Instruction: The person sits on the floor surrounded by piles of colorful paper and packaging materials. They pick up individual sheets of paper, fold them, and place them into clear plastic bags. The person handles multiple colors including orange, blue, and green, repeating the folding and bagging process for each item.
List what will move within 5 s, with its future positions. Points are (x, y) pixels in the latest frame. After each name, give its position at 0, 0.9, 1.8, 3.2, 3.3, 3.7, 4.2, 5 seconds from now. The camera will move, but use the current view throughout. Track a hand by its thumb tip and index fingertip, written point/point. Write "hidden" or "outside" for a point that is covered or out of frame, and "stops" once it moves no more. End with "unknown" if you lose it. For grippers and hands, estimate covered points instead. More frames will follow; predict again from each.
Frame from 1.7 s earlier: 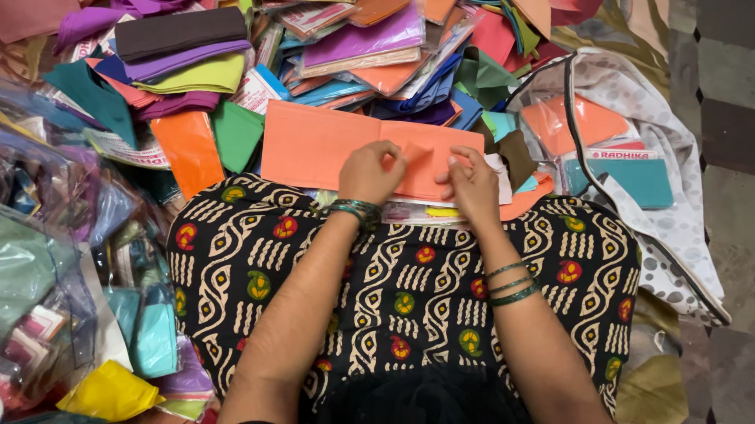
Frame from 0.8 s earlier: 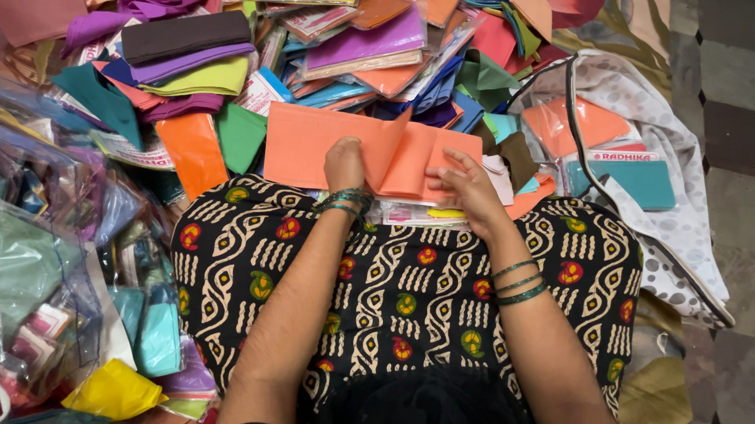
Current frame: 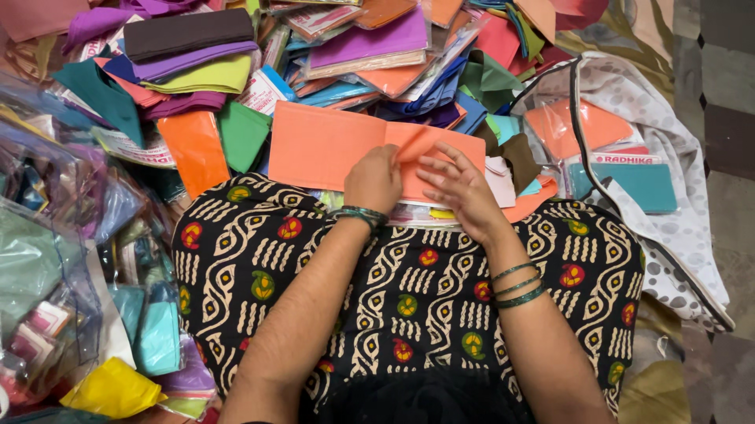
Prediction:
left hand: (395, 166)/(396, 153) (374, 160)/(367, 126) (339, 145)/(329, 119) (339, 128)/(338, 123) (337, 122)/(335, 117) (332, 109)/(332, 110) (316, 94)/(314, 93) (427, 186)/(430, 180)
right hand: (437, 179)/(437, 146) (435, 175)/(437, 153) (414, 199)/(410, 171) (415, 198)/(410, 171) (415, 198)/(410, 171) (413, 201)/(411, 171) (412, 200)/(409, 171) (428, 179)/(418, 156)

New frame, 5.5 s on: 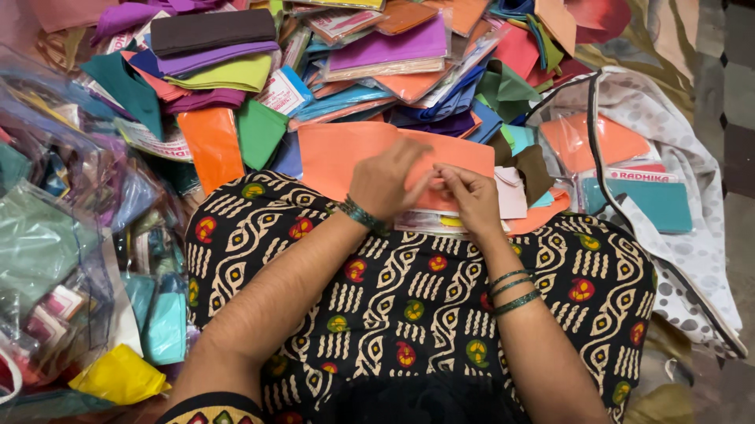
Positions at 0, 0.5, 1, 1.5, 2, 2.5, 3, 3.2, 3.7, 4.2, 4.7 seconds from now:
folded orange cloth with white printed label: (396, 165) (395, 171) (395, 171) (401, 172) (404, 171) (411, 170) (399, 168) (395, 170) (393, 167) (386, 167) (393, 163)
left hand: (431, 174)/(427, 151) (406, 165)/(401, 118) (400, 164)/(401, 119) (413, 170)/(422, 131) (414, 177)/(424, 132) (416, 177)/(417, 171) (403, 161)/(400, 136) (398, 158)/(394, 118) (366, 140)/(353, 124) (315, 152)/(271, 136) (319, 109)/(324, 116)
right hand: (448, 174)/(437, 168) (472, 164)/(455, 160) (472, 163)/(459, 167) (434, 180)/(432, 172) (435, 183)/(430, 187) (438, 184)/(433, 188) (440, 189)/(437, 195) (467, 185)/(465, 188) (651, 182)/(711, 199) (463, 180)/(493, 153) (477, 185)/(476, 174)

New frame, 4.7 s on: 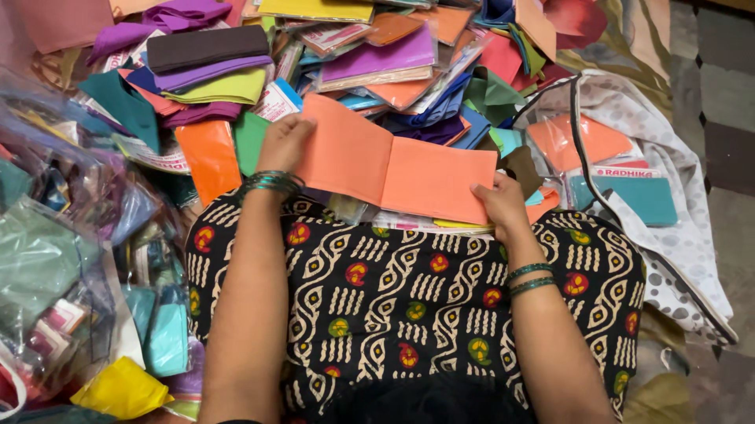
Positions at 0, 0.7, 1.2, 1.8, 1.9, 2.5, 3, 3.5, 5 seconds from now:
folded orange cloth with white printed label: (389, 168) (438, 179) (447, 163) (442, 161) (440, 164) (437, 170) (445, 166) (436, 170) (443, 172)
left hand: (315, 119)/(321, 126) (399, 175)/(389, 158) (405, 164)/(381, 129) (391, 162)/(405, 160) (394, 162)/(406, 161) (398, 160)/(399, 167) (382, 147)/(382, 117) (392, 171)/(390, 117) (400, 156)/(394, 164)
right hand: (472, 186)/(471, 176) (485, 169)/(477, 176) (494, 170)/(491, 158) (489, 169)/(484, 167) (489, 171)/(486, 157) (471, 183)/(462, 166) (470, 176)/(467, 162) (467, 177)/(469, 156) (489, 164)/(481, 151)

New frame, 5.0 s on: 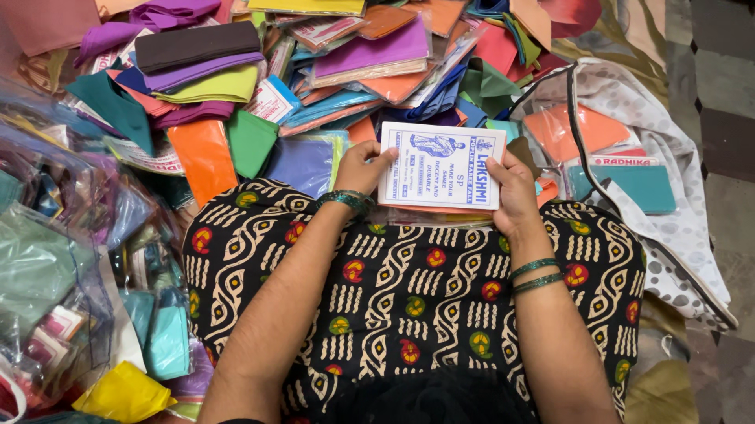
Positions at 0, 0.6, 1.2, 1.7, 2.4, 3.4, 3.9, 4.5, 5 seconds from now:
folded orange cloth with white printed label: (441, 167) (446, 180) (527, 133) (491, 136) (486, 139) (469, 150) (471, 148) (453, 168) (460, 152)
clear plastic bag: hidden hidden (420, 189) (426, 186) (331, 114) (324, 110) (339, 105) (341, 104) (344, 108)
left hand: (397, 152)/(392, 160) (402, 165)/(400, 153) (409, 218)/(419, 148) (422, 205)/(438, 162) (354, 130)/(360, 113) (364, 151)/(363, 149) (373, 154)/(367, 154) (378, 136)/(369, 132) (388, 153)/(394, 141)
right hand: (488, 159)/(480, 145) (483, 185)/(479, 158) (564, 167)/(567, 148) (525, 166)/(527, 147) (522, 170)/(524, 152) (504, 171)/(507, 157) (506, 170)/(511, 155) (488, 179)/(483, 161) (499, 173)/(498, 154)

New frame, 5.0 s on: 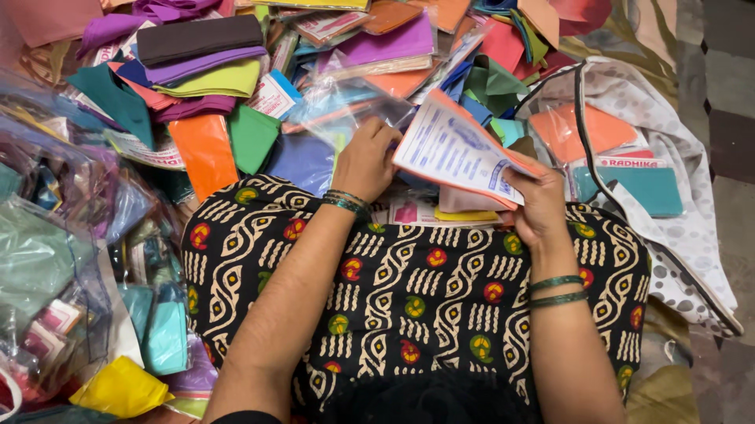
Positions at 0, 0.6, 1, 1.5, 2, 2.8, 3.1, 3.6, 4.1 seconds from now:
folded orange cloth with white printed label: (464, 151) (454, 161) (452, 169) (458, 174) (466, 156) (462, 145) (465, 146) (473, 154) (458, 159)
clear plastic bag: (348, 104) (344, 121) (347, 113) (348, 97) (364, 76) (377, 64) (370, 64) (369, 61) (377, 65)
left hand: (391, 151)/(397, 138) (387, 151)/(395, 114) (390, 152)/(405, 119) (397, 156)/(418, 123) (399, 157)/(420, 126) (387, 140)/(380, 126) (409, 140)/(393, 118) (399, 122)/(393, 118) (389, 124)/(391, 104)
right hand: (503, 172)/(502, 153) (492, 175)/(490, 156) (487, 178)/(481, 168) (483, 179)/(479, 169) (494, 171)/(494, 157) (494, 168)/(495, 155) (493, 169)/(495, 158) (507, 173)/(512, 156) (496, 174)/(491, 160)

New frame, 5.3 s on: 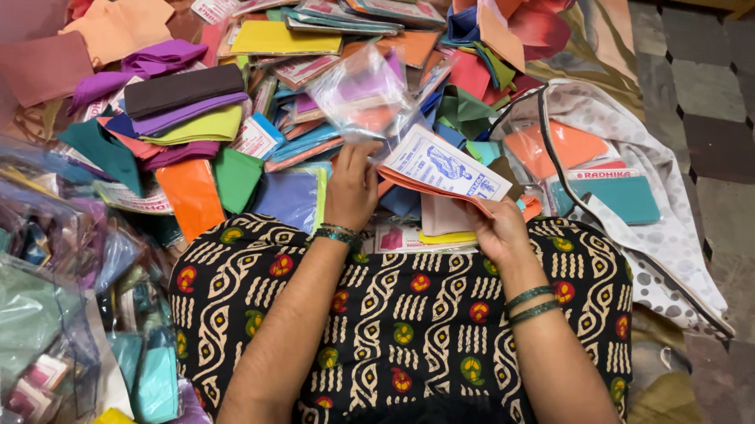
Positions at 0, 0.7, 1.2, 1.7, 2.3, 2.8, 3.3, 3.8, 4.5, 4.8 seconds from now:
folded orange cloth with white printed label: (444, 170) (442, 181) (441, 176) (440, 174) (430, 172) (421, 178) (424, 184) (408, 165) (387, 155) (353, 152)
clear plastic bag: (366, 99) (365, 98) (370, 95) (371, 94) (358, 87) (363, 118) (392, 150) (400, 159) (387, 155) (353, 152)
left hand: (371, 167)/(378, 147) (375, 168)/(381, 152) (372, 164)/(369, 140) (378, 166)/(375, 157) (333, 149)/(343, 148) (409, 179)/(405, 167) (419, 197)/(410, 180) (432, 207)/(421, 190) (403, 183)/(394, 168) (379, 169)/(376, 167)
right hand: (477, 198)/(470, 185) (465, 198)/(457, 186) (463, 203)/(463, 185) (458, 202)/(457, 185) (455, 201)/(451, 183) (449, 203)/(450, 183) (450, 203)/(447, 186) (452, 200)/(448, 195) (458, 192)/(454, 187) (429, 239)/(447, 179)

